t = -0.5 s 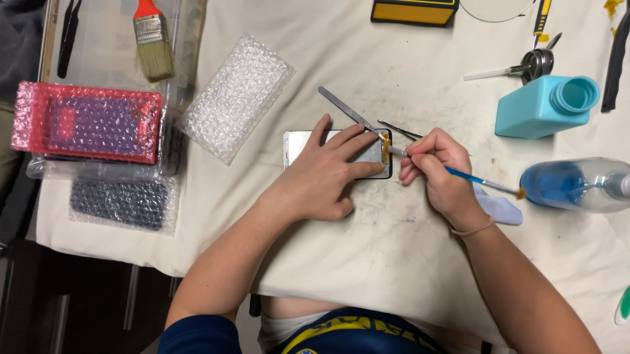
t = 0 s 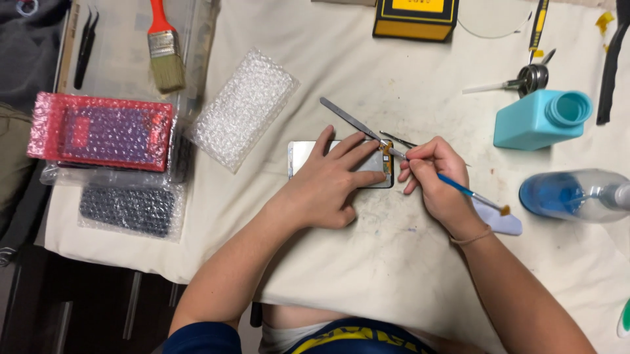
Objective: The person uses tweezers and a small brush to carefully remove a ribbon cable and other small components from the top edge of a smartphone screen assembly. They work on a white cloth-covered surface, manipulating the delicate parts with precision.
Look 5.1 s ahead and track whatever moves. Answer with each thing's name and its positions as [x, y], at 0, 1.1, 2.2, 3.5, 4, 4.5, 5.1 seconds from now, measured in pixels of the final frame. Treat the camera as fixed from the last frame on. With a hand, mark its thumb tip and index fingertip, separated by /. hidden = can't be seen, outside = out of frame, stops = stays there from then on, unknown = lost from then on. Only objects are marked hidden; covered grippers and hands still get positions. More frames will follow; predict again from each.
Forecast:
small blue-handled double-ended brush: [448, 181] [441, 153] [468, 150] stops
small piece of yellow tape: hidden hidden [402, 172] [388, 169] [388, 166] [387, 164] hidden
left hand: [342, 207]/[384, 178] [372, 178]/[373, 175] [367, 182]/[388, 166] [357, 179]/[381, 166] [357, 182]/[389, 173] [360, 186]/[387, 173] [359, 190]/[388, 174]
right hand: [413, 161]/[410, 160] [422, 165]/[440, 134] [407, 169]/[412, 167] [396, 164]/[394, 166] [394, 164]/[393, 166] [392, 159]/[405, 146] [398, 173]/[387, 171]

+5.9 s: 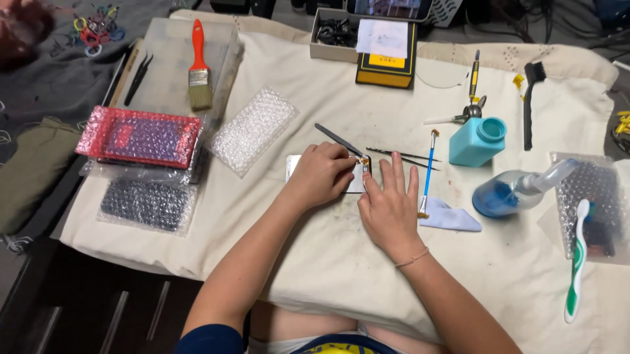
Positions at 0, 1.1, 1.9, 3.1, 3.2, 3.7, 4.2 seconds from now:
left hand: [351, 176]/[355, 163] [357, 188]/[360, 162] [357, 190]/[362, 164] [359, 191]/[364, 163] [358, 191]/[363, 163] [356, 190]/[361, 162] [340, 192]/[345, 152]
right hand: [367, 193]/[365, 178] [339, 208]/[365, 172] [343, 209]/[366, 175] [341, 217]/[368, 176] [340, 218]/[367, 177] [354, 212]/[372, 189] [430, 198]/[433, 195]

